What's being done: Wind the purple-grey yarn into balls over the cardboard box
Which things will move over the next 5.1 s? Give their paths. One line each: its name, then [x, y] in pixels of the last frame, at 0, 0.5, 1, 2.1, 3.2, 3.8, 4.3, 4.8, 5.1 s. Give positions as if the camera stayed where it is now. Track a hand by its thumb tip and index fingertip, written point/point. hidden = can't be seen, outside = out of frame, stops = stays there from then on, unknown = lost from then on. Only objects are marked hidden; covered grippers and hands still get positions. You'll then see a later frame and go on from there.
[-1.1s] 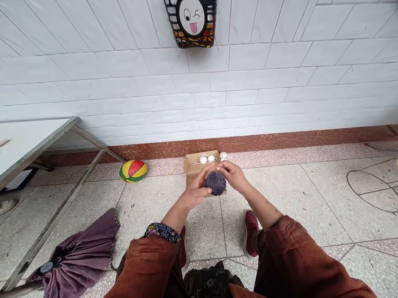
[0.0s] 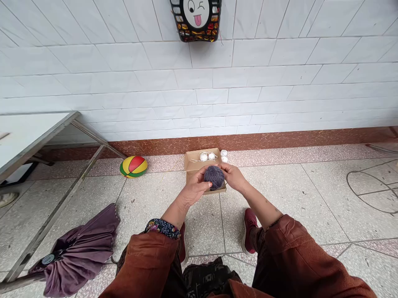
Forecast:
large purple-grey yarn ball: [214, 177] [204, 171] [214, 182] [199, 166] [207, 172] [210, 178] [209, 174] [212, 180] [214, 183]
left hand: [213, 183]/[216, 167] [207, 171]/[204, 164] [210, 183]/[217, 164] [198, 166]/[198, 162] [207, 177]/[207, 164] [214, 183]/[213, 167] [212, 179]/[212, 166] unknown
right hand: [217, 169]/[217, 174] [209, 183]/[210, 187] [216, 165]/[217, 170] [212, 177]/[212, 181] [217, 170]/[215, 172] [220, 163]/[217, 168] [215, 173]/[214, 179] [213, 176]/[212, 180] [216, 168]/[216, 172]

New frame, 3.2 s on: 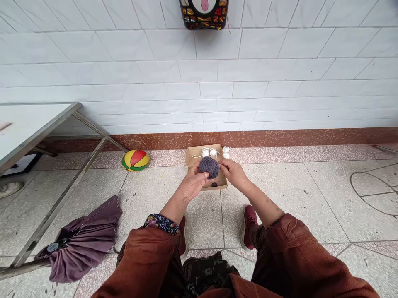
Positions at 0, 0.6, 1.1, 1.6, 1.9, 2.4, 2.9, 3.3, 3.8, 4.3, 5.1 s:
large purple-grey yarn ball: [209, 168] [212, 174] [211, 170] [214, 176] [217, 179] [214, 175] [206, 165] [204, 167] [216, 176] [199, 161] [214, 175]
left hand: [209, 173]/[210, 160] [216, 180]/[216, 164] [214, 176]/[214, 162] unknown
right hand: [219, 166]/[217, 169] [222, 160]/[220, 164] [217, 170]/[216, 175] [215, 172]/[214, 176] [219, 164]/[218, 168] [218, 167]/[215, 171] [215, 175]/[213, 178] [216, 174]/[216, 177] [218, 163]/[218, 167] [209, 175]/[208, 179] [220, 154]/[219, 157]

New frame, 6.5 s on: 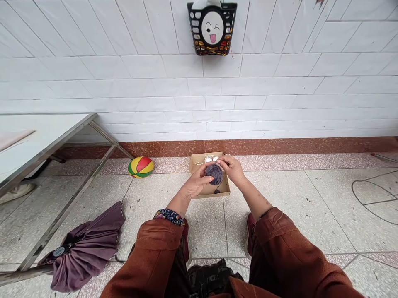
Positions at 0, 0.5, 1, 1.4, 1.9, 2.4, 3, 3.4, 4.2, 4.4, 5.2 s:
large purple-grey yarn ball: [213, 174] [205, 163] [216, 173] [216, 169] [207, 165] [221, 178] [207, 164] [216, 175] [203, 167] [203, 163] [217, 175]
small purple-grey yarn ball: [217, 191] [217, 191] [217, 191] [217, 191] [217, 191] [220, 190] [225, 189] [226, 187] [221, 187] hidden hidden
left hand: [214, 177]/[215, 164] [206, 165]/[206, 159] [218, 175]/[219, 164] [215, 172]/[218, 162] [212, 169]/[208, 158] [220, 180]/[222, 163] [212, 167]/[208, 159] [219, 175]/[219, 165] [201, 168]/[203, 159] [203, 165]/[202, 159] [213, 176]/[217, 163]
right hand: [218, 161]/[217, 164] [213, 171]/[213, 175] [220, 166]/[218, 170] [222, 165]/[219, 168] [214, 178]/[214, 181] [221, 163]/[222, 167] [215, 176]/[216, 180] [220, 164]/[219, 167] [213, 171]/[211, 173] [212, 176]/[210, 177] [220, 163]/[219, 166]

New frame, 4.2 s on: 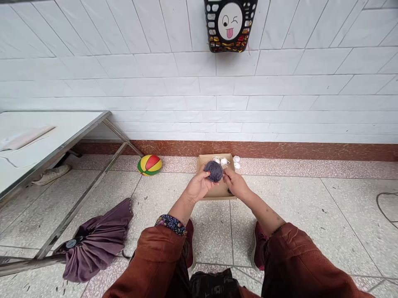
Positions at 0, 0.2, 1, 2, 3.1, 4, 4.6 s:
large purple-grey yarn ball: [213, 171] [213, 167] [228, 181] [230, 180] [222, 177] [213, 170] [226, 178]
small purple-grey yarn ball: [229, 191] hidden hidden hidden [237, 180] [230, 189] [226, 195]
left hand: [212, 172]/[214, 162] [214, 169]/[212, 162] [224, 182]/[229, 168] [228, 183]/[230, 165] [224, 180]/[222, 164] [217, 174]/[214, 163] [223, 182]/[228, 164]
right hand: [223, 175]/[220, 177] [222, 180]/[220, 181] [231, 167]/[230, 171] [236, 166]/[234, 170] [234, 169]/[232, 173] [224, 183]/[224, 186] [231, 171]/[228, 174]

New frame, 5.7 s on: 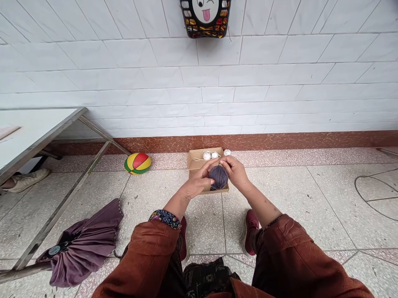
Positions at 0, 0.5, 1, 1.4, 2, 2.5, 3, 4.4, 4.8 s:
large purple-grey yarn ball: [218, 177] [196, 162] [205, 176] [194, 165] [208, 178] [196, 168] [213, 187] [214, 184] [196, 182]
small purple-grey yarn ball: [213, 189] [213, 189] [201, 191] [194, 191] hidden hidden hidden hidden hidden
left hand: [215, 181]/[219, 160] [198, 165]/[197, 156] [205, 179]/[207, 162] [192, 168]/[197, 156] [207, 183]/[209, 161] [197, 169]/[198, 162] [211, 188]/[217, 169] [211, 186]/[216, 172] [199, 183]/[197, 174]
right hand: [221, 161]/[220, 165] [207, 177]/[207, 181] [215, 163]/[214, 167] [207, 174]/[206, 177] [212, 164]/[212, 168] [208, 180]/[209, 184] [220, 169]/[221, 173] [220, 179]/[217, 183] [209, 194]/[210, 196]

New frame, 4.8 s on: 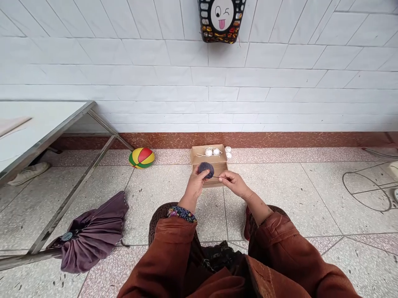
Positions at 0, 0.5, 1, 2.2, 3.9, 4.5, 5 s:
large purple-grey yarn ball: [206, 171] [218, 186] [190, 166] [206, 196] [233, 219] [215, 207] [213, 201]
small purple-grey yarn ball: hidden [199, 178] hidden hidden hidden hidden [232, 196]
left hand: [209, 170]/[206, 164] [218, 190]/[222, 172] [187, 167]/[188, 163] [214, 201]/[206, 187] [234, 229]/[231, 201] [223, 216]/[219, 197] [216, 207]/[213, 194]
right hand: [219, 179]/[219, 182] [227, 161]/[226, 165] [231, 173]/[228, 174] [218, 212]/[219, 215] [232, 200]/[230, 204] [224, 213]/[221, 213] [223, 206]/[221, 209]

